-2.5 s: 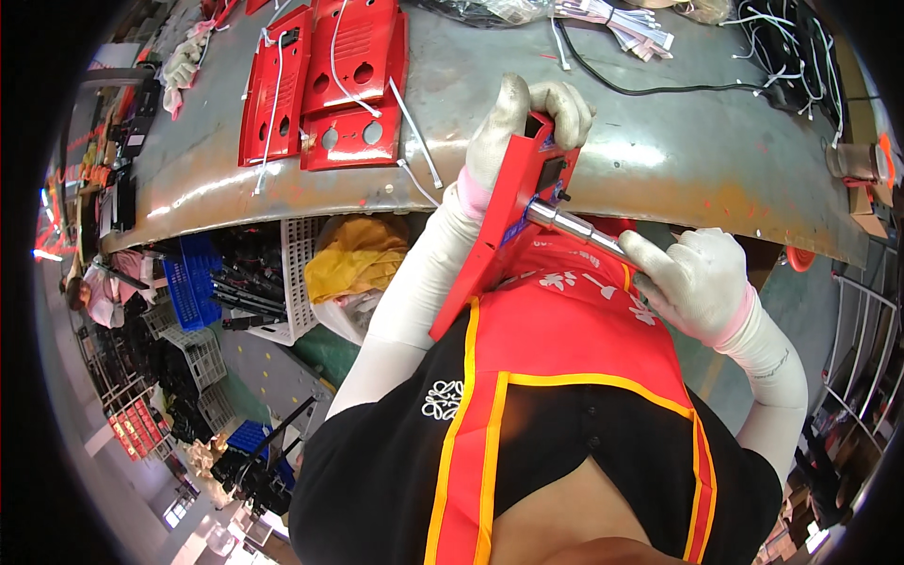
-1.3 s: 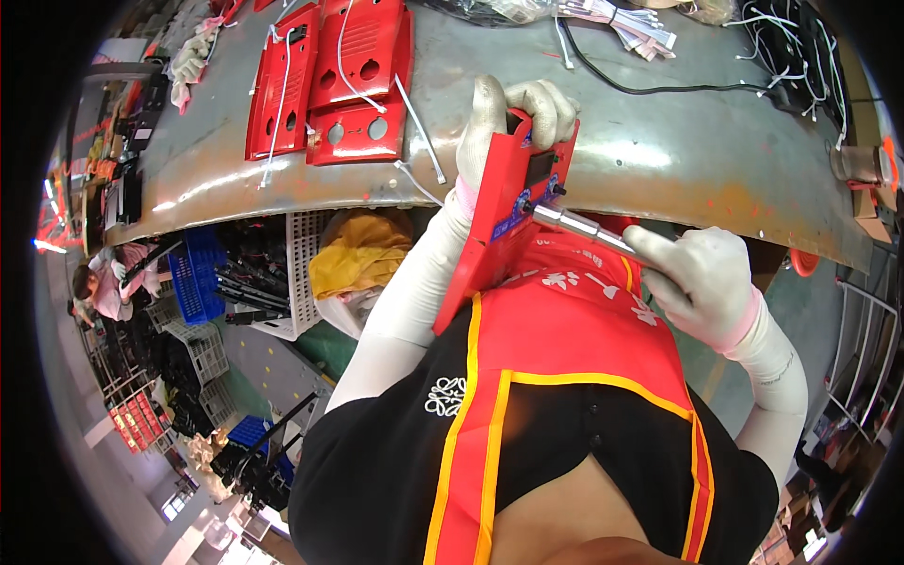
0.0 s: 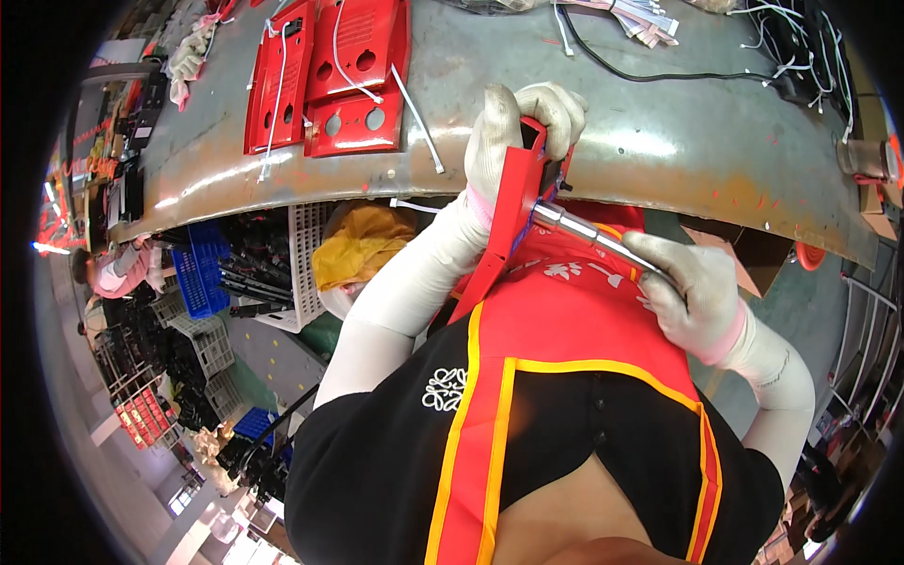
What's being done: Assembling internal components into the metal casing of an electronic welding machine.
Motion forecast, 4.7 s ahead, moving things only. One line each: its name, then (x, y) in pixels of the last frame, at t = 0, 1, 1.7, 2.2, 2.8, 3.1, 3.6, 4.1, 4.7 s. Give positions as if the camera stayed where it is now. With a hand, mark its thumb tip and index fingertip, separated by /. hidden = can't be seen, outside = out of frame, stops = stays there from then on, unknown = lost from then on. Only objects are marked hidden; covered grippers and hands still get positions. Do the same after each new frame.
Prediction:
red MMA-200 front panel: (511, 215) (517, 218) (484, 211) (422, 171) (489, 119) (495, 124) (490, 125) (488, 122) (501, 123)
L-shaped steel socket wrench: (610, 244) (616, 245) (623, 249) (751, 112) (748, 122) stops
left hand: (477, 84)/(551, 150) (482, 88)/(561, 156) (403, 78)/(497, 137) (328, 16)/(384, 42) (492, 60)/(483, 44) (509, 94)/(511, 73) (500, 92)/(506, 78) (501, 93)/(480, 81) (512, 87)/(488, 86)
right hand: (645, 273)/(631, 236) (651, 273)/(631, 236) (668, 273)/(651, 237) (756, 136)/(761, 114) (540, 83)/(534, 73) stops

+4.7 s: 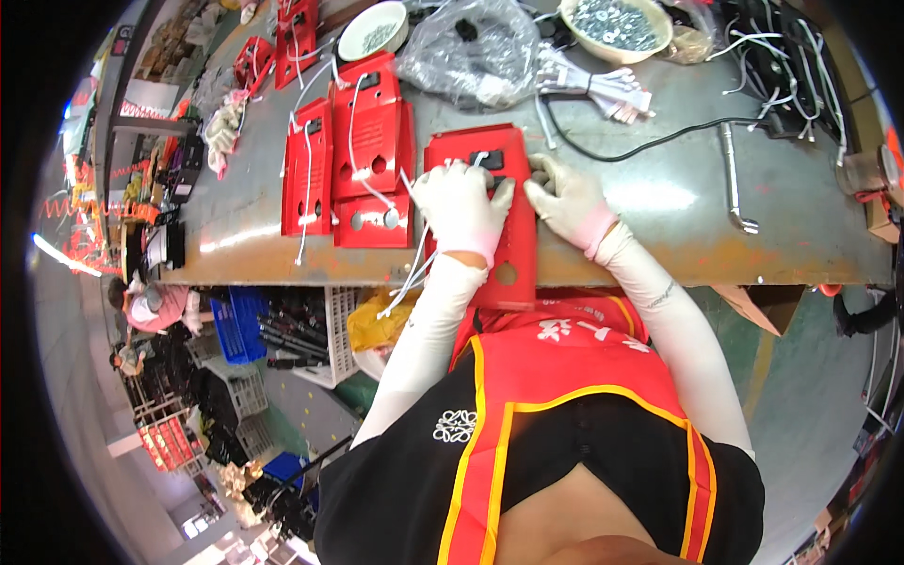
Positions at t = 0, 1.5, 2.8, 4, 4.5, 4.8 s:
red MMA-200 front panel: (497, 223) (496, 189) (497, 191) (497, 191) (498, 194) (508, 194)
left hand: (505, 189)/(483, 190) (459, 192)/(467, 164) (445, 189)/(454, 165) (437, 184)/(456, 161) (442, 197)/(455, 177) (419, 303)/(427, 309)
right hand: (526, 187)/(525, 169) (470, 213)/(464, 201) (727, 226)/(738, 212) unknown

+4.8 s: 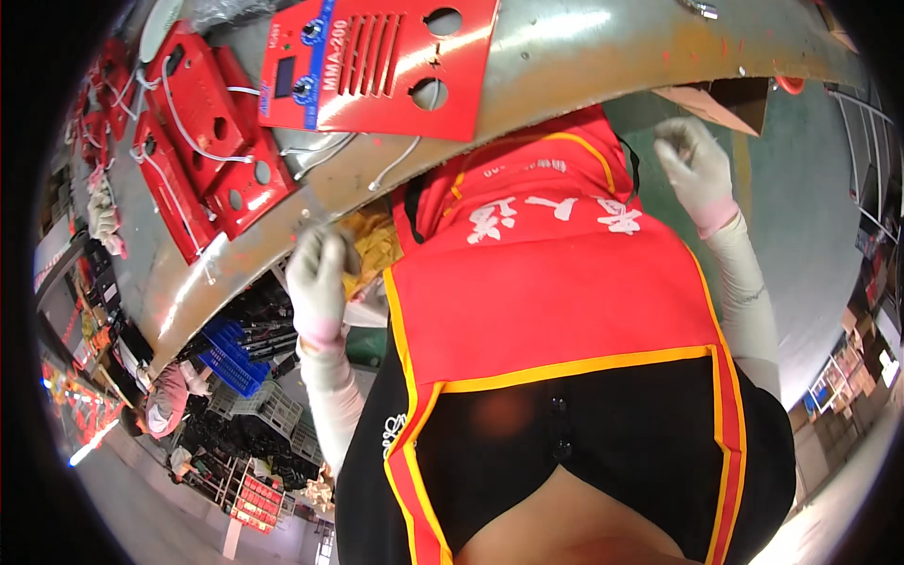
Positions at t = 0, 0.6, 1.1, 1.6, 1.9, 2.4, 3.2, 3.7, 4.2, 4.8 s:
red MMA-200 front panel: (379, 59) (379, 59) (379, 59) (379, 59) (379, 59) (379, 59) (379, 59) (373, 66) (373, 75) (417, 79)
left hand: (339, 246)/(353, 246) (425, 267)/(438, 255) (412, 273)/(403, 262) (431, 246)/(426, 227) (439, 276)/(434, 246) (417, 246)/(417, 225) (300, 193)/(301, 165) (280, 137)/(267, 121) (278, 124)/(273, 108) (317, 90)/(328, 76)
right hand: (666, 151)/(666, 141) (648, 239)/(638, 218) (649, 215)/(633, 200) (630, 218)/(618, 185) (635, 215)/(617, 194) (611, 185)/(597, 182) (628, 173)/(580, 131) (493, 11)/outside (435, 43)/(452, 13) outside

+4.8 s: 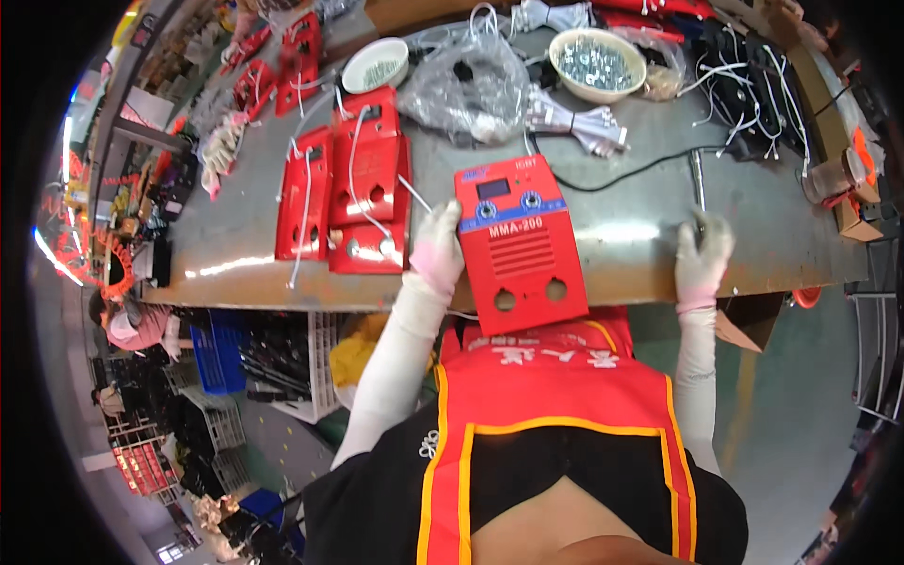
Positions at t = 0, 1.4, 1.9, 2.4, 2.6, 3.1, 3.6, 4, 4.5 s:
red MMA-200 front panel: (518, 243) (558, 262) (561, 266) (548, 267) (549, 271) (547, 272) (473, 275) (456, 287) (546, 273)
left hand: (456, 213)/(466, 208) (537, 238)/(540, 226) (549, 239)/(550, 223) (531, 244)/(525, 225) (564, 250)/(552, 234) (562, 239)/(565, 234) (452, 250)/(448, 245) (425, 242)/(428, 238) (542, 249)/(536, 235)
right hand: (674, 231)/(683, 212) (646, 74)/(651, 67) (650, 63)/(655, 62) (663, 69)/(663, 63) (667, 53)/(668, 49) (607, 240)/(602, 240) (479, 358)/(498, 294) (493, 259)/(479, 259) (548, 244)/(531, 233)

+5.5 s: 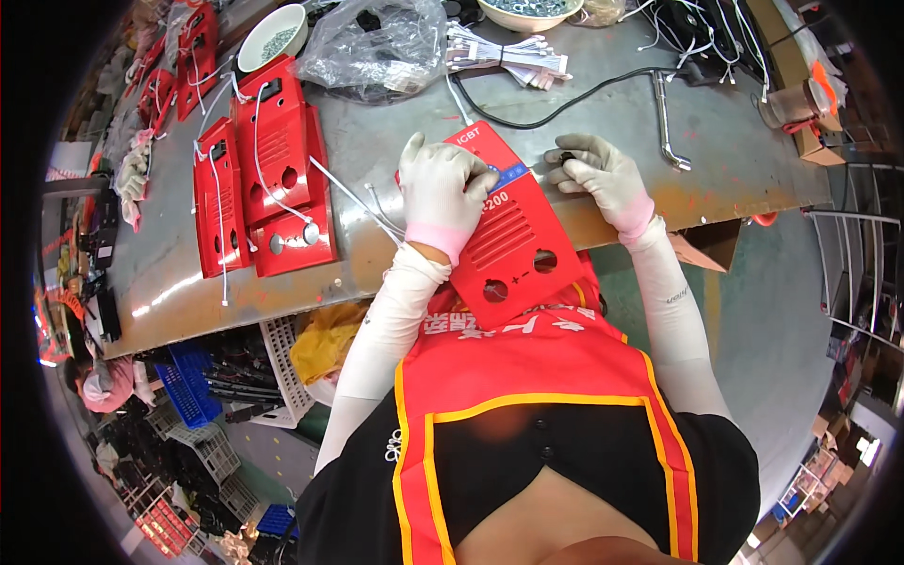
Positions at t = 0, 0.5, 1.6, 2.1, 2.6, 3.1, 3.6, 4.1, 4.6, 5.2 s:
red MMA-200 front panel: (493, 226) (507, 234) (506, 234) (509, 234) (509, 235) (505, 233) stops
small black control knob: (566, 157) (553, 158) (541, 153) (526, 184) (523, 185) (519, 187) stops
left hand: (489, 177)/(480, 169) (512, 193)/(513, 188) (521, 181)/(513, 164) (504, 186)/(507, 185) (505, 186)/(499, 177) (505, 189)/(495, 180) (501, 186)/(488, 178) (497, 188)/(486, 178) (495, 190)/(488, 179) (508, 190)/(488, 182)
right hand: (573, 162)/(558, 145) (561, 162)/(552, 152) (543, 162)/(540, 145) (534, 191)/(526, 170) (525, 195)/(520, 171) (524, 199)/(520, 172) (551, 180)/(537, 167) (526, 199)/(515, 176) (520, 197)/(514, 177) (552, 172)/(542, 153)

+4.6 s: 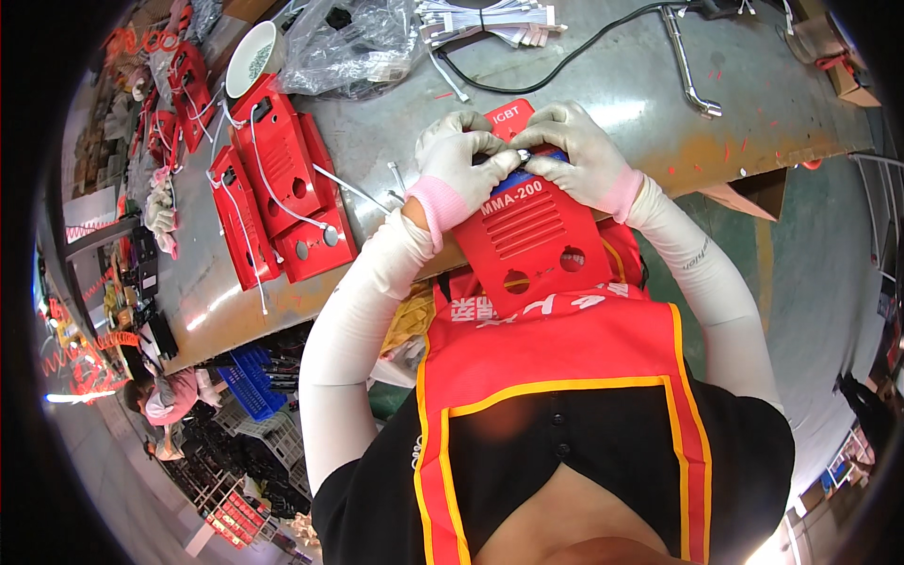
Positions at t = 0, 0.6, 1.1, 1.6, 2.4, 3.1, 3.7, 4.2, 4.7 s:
red MMA-200 front panel: (520, 206) (520, 206) (522, 205) (524, 206) (519, 203) (524, 209) (537, 226) (530, 216) (524, 212)
left hand: (507, 162)/(498, 151) (519, 161)/(499, 155) (515, 158)/(492, 151) (516, 162)/(497, 146) (520, 169)/(522, 153) (521, 164)/(472, 114) (537, 191)/(509, 148) (527, 180)/(497, 132) (522, 177)/(515, 154)
right hand: (532, 167)/(521, 147) (563, 135)/(550, 115) (528, 148)/(527, 97) (528, 158)/(530, 106) (573, 120)/(557, 98) (532, 134)/(536, 106) (557, 185)/(527, 123) (541, 170)/(519, 118) (552, 169)/(537, 128)

